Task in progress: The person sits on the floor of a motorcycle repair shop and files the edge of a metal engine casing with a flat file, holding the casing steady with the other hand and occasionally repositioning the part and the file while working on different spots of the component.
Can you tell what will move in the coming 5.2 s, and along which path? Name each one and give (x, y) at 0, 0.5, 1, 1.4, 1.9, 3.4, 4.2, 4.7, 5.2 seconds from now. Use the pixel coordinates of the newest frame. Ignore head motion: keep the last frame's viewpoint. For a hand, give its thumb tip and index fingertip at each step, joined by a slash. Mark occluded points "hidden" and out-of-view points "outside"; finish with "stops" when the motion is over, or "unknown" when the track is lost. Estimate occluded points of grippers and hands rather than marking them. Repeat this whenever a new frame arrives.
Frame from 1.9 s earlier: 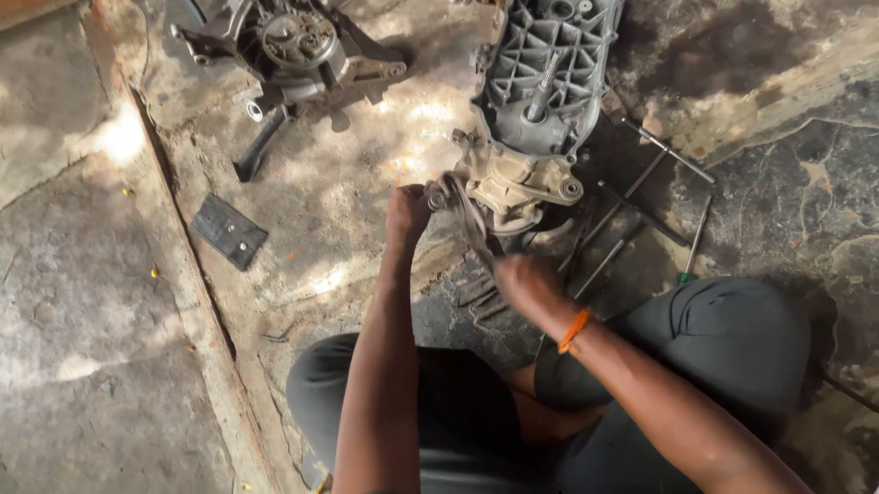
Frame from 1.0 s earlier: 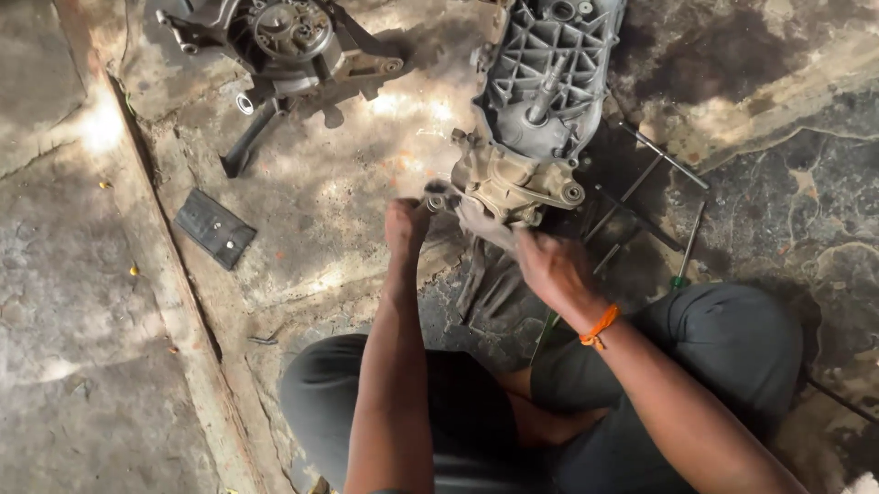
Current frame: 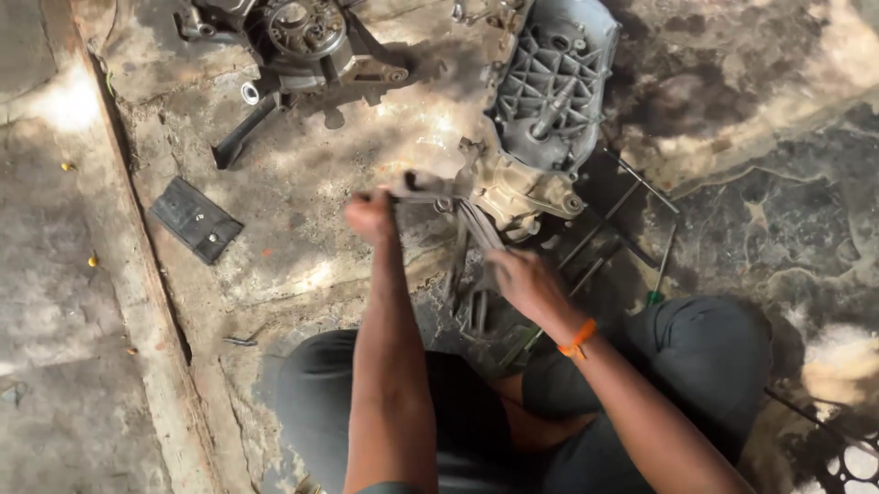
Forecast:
grey-brown cloth rag: (464, 226) (378, 231) (447, 232) (436, 243) (437, 240) (459, 276) (483, 271) (453, 290) (456, 291)
left hand: (382, 193)/(386, 195) (301, 137)/(298, 144) (480, 239)/(483, 218) (477, 254)/(475, 216) (455, 261)/(449, 257) (536, 254)/(528, 236) (481, 228)/(471, 224) (458, 253)/(445, 251) (462, 238)/(459, 227)
right hand: (495, 271)/(485, 259) (446, 312)/(430, 305) (559, 297)/(553, 283) (541, 305)/(542, 291) (544, 305)/(541, 294) (539, 304)/(540, 305) (565, 292)/(560, 288) (539, 320)/(538, 324) (546, 334)/(536, 333)

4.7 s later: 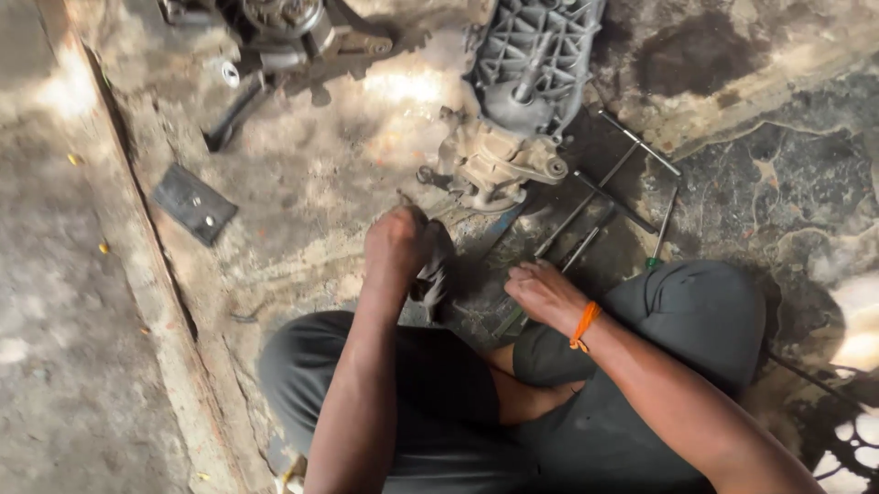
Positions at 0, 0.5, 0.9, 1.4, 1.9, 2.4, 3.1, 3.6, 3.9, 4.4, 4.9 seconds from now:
grey-brown cloth rag: (434, 263) (436, 264) (403, 225) (335, 258) (319, 276) (343, 263) (374, 265) (381, 268) (374, 267) (375, 264) (390, 258)
long flat green and steel file blade: (514, 316) (514, 316) (531, 321) (545, 282) (559, 281) (586, 242) (539, 292) (530, 297) (517, 300) (516, 318) (511, 302)
left hand: (437, 225)/(424, 223) (440, 209)/(437, 198) (394, 181)/(401, 179) (311, 212)/(307, 216) (392, 236)/(395, 241) (446, 222)/(425, 230) (470, 225)/(477, 212) (478, 214)/(458, 222) (461, 209)/(451, 217) (463, 213)/(474, 201) (475, 195)/(467, 191)
right hand: (525, 292)/(524, 296) (532, 305)/(522, 304) (533, 304)/(531, 306) (497, 282)/(496, 270) (525, 239)/(522, 225) (561, 235)/(566, 200) (499, 252)/(498, 232) (489, 240)/(491, 229) (481, 245)/(484, 229) (482, 262)/(484, 241) (503, 253)/(497, 253)

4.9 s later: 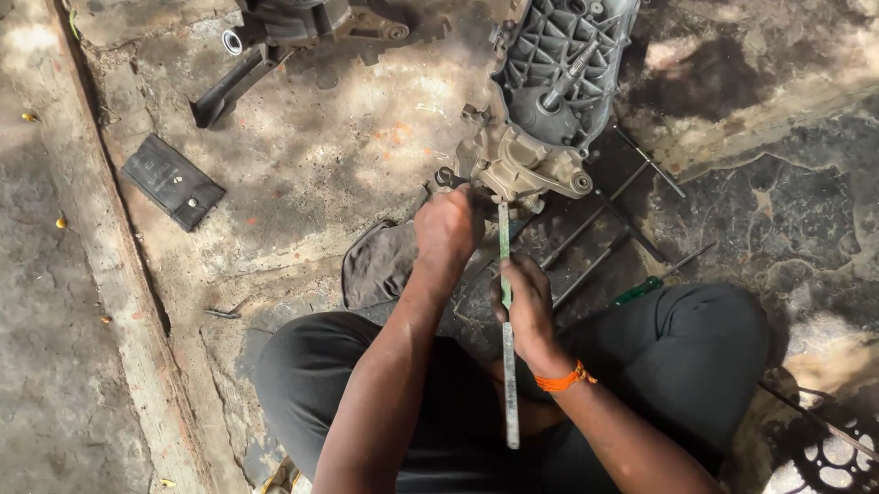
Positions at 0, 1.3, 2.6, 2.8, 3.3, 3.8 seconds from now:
long flat green and steel file blade: (507, 318) (469, 315) (475, 299) (468, 308) (466, 313) (462, 297)
left hand: (474, 206)/(465, 201) (474, 229)/(463, 227) (481, 220)/(471, 217) (473, 202)/(456, 202) (474, 204)/(456, 200) (476, 213)/(459, 217)
right hand: (502, 268)/(495, 267) (490, 235)/(482, 247) (495, 234)/(486, 241) (491, 241)/(480, 248) (488, 241)/(472, 247) (480, 232)/(473, 240)

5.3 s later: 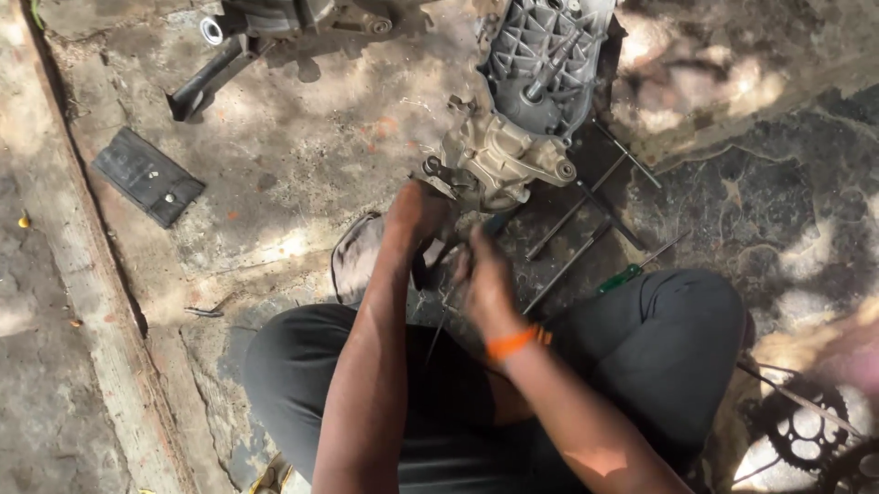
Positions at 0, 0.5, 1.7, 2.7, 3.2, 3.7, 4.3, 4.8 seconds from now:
grey-brown cloth rag: (364, 257) (361, 259) (398, 227) (415, 212) (400, 207) (400, 196) (399, 203) (401, 207)
long flat green and steel file blade: (450, 291) (470, 326) (566, 134) (569, 128) (571, 124) stops
long ribbed metal engine casing: (532, 91) (532, 91) (521, 78) (519, 75) (517, 73) (521, 70) stops
left hand: (449, 211)/(446, 213) (425, 199)/(410, 199) (428, 166)/(431, 160) (449, 168)/(442, 151) (457, 142)/(447, 141) (390, 124)/(401, 132) (455, 141)/(450, 156) (422, 176)/(409, 169)
right hand: (473, 229)/(461, 234) (472, 233)/(468, 242) (556, 113)/(557, 119) (559, 111)/(556, 123) (562, 108)/(558, 115) stops

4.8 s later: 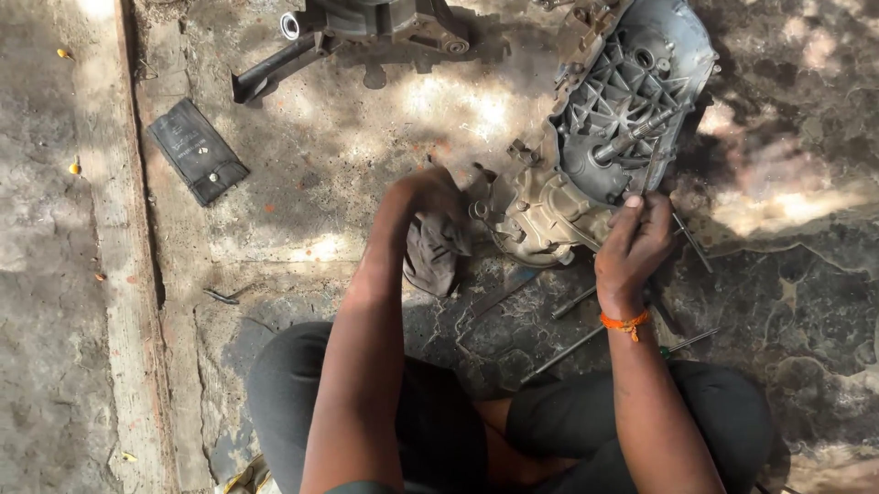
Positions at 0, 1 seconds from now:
left hand: (465, 216)/(453, 205) (490, 187)/(486, 183)
right hand: (635, 198)/(626, 199) (623, 185)/(611, 195)

